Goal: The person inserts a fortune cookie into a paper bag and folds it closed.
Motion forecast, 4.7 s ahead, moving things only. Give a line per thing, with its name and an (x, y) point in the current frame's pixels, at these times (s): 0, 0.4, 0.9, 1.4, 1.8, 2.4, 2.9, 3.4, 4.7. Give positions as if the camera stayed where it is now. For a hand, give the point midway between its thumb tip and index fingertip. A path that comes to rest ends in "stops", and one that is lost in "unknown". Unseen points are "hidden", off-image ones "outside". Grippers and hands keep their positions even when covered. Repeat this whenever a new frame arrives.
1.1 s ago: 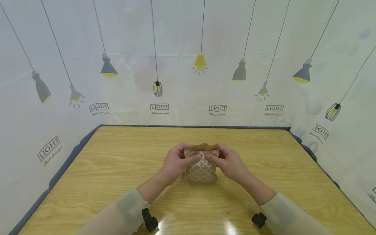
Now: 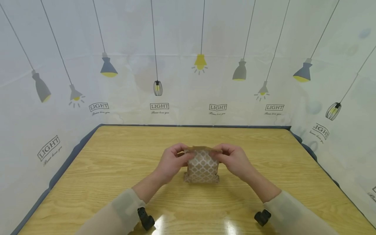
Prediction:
patterned brown paper bag: (202, 166) (204, 169) (203, 171) (203, 171) (203, 175) (204, 178) (202, 181) (203, 182) (207, 177)
left hand: (194, 152) (193, 151) (194, 151) (194, 150) (195, 155) (200, 154) (202, 153) (203, 155) (198, 155)
right hand: (211, 153) (212, 149) (213, 150) (212, 151) (211, 155) (210, 153) (205, 157) (205, 159) (213, 153)

